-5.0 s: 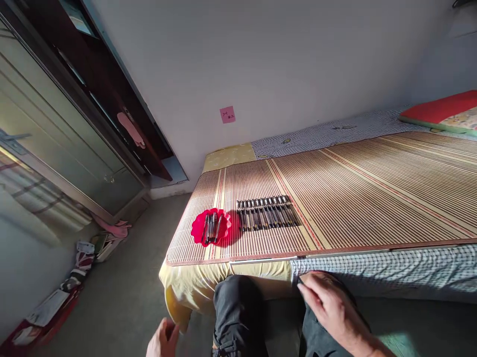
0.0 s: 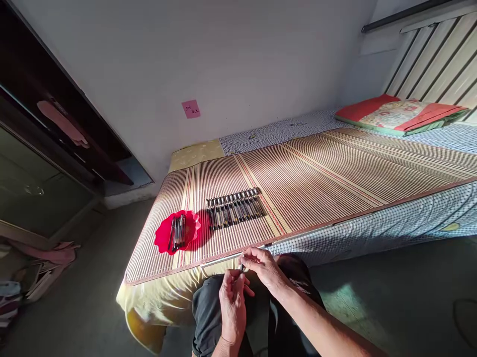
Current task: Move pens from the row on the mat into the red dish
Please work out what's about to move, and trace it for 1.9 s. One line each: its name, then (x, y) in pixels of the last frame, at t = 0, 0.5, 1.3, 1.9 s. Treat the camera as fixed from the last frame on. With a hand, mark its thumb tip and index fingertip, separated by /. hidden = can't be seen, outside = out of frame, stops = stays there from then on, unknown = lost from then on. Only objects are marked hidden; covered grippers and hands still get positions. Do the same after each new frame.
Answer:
black gel pen: (241, 276) (241, 277) (249, 278) (254, 272)
left hand: (244, 272)/(244, 279) (247, 272)/(245, 281) (255, 277)/(250, 285) (255, 276)/(257, 287)
right hand: (237, 257)/(240, 263) (239, 261)/(241, 264) (245, 260)/(244, 268) (255, 247)/(252, 251)

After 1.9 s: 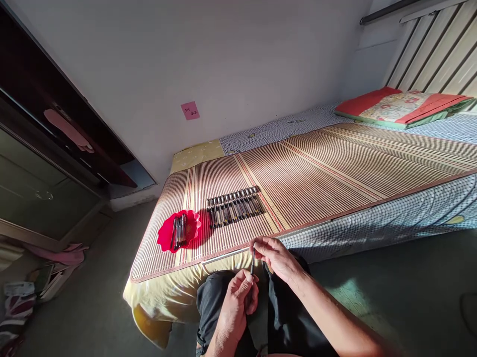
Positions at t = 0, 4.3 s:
black gel pen: (252, 268) (265, 203)
left hand: (253, 272)/(256, 282) (221, 278)/(224, 274)
right hand: (252, 243)/(250, 248) (269, 205)/(269, 206)

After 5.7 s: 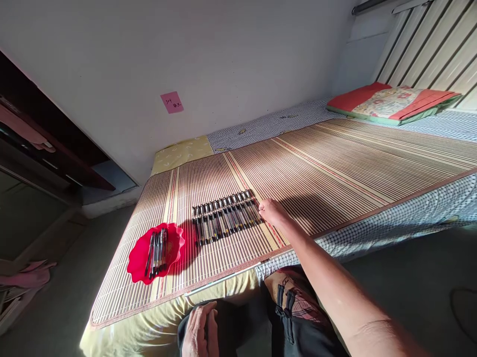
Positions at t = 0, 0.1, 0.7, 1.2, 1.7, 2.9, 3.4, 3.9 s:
left hand: (211, 314)/(216, 306) (211, 314)/(216, 306) (210, 313)/(216, 306) (211, 313)/(215, 306) (211, 314)/(215, 306) (211, 318)/(219, 312) (154, 248)/(150, 253) unknown
right hand: (261, 212)/(259, 214) (260, 212)/(259, 214) (261, 212)/(259, 214) (260, 212)/(259, 213) (262, 215)/(259, 213) (263, 337)/(258, 339) (268, 331)/(265, 338) (275, 304)/(275, 313)

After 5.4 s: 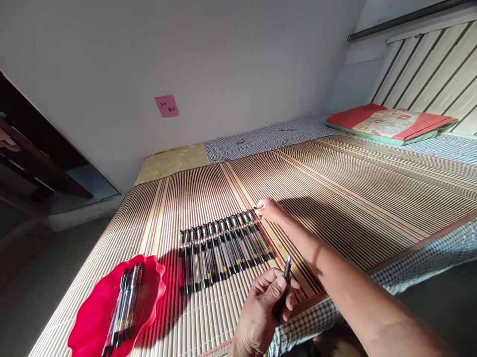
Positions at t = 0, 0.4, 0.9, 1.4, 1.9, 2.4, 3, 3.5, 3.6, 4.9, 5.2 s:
black gel pen: (283, 286) (281, 284) (276, 281) (253, 272) (250, 271) (260, 272) (268, 285) (267, 283) (268, 282) hidden (281, 247)
left hand: (285, 276)/(296, 289) (282, 275)/(292, 287) (276, 270)/(284, 282) (257, 259)/(254, 264) (259, 262)/(253, 267) (271, 267)/(260, 272) (265, 262)/(273, 284) (266, 263)/(274, 280) (269, 265)/(277, 283) (261, 265)/(264, 264) (266, 263)/(261, 254)
right hand: (256, 212)/(256, 211) (256, 214)/(254, 210) (255, 215)/(253, 212) (256, 213)/(255, 216) (248, 243)/(250, 248) (261, 243)/(261, 247) (266, 246)/(263, 252) (270, 245)/(265, 249) (276, 239)/(271, 240) (251, 258)/(254, 258) (270, 230)/(274, 232)

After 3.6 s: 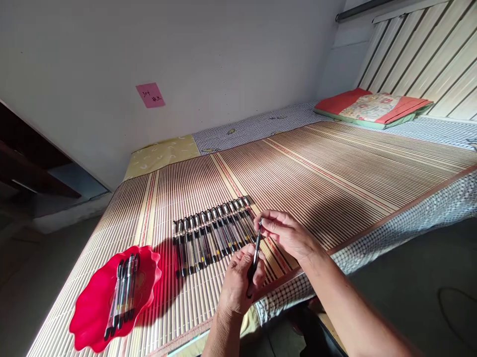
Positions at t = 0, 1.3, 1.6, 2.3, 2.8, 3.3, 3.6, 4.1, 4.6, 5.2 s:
black gel pen: (255, 258) hidden (268, 228) (262, 225) stops
left hand: (255, 244)/(263, 259) (249, 245)/(252, 244) (253, 242)/(250, 236) (242, 240)/(247, 238) (245, 240)/(250, 240) (247, 241)/(251, 241) (248, 242)/(252, 242) stops
right hand: (261, 220)/(257, 222) (240, 239)/(243, 239) (258, 214)/(261, 216) (253, 210)/(256, 211) (265, 221)/(269, 222) (260, 221)/(266, 224) (258, 221)/(266, 223) (257, 219)/(264, 224) (264, 218)/(264, 220) (263, 215)/(260, 220)

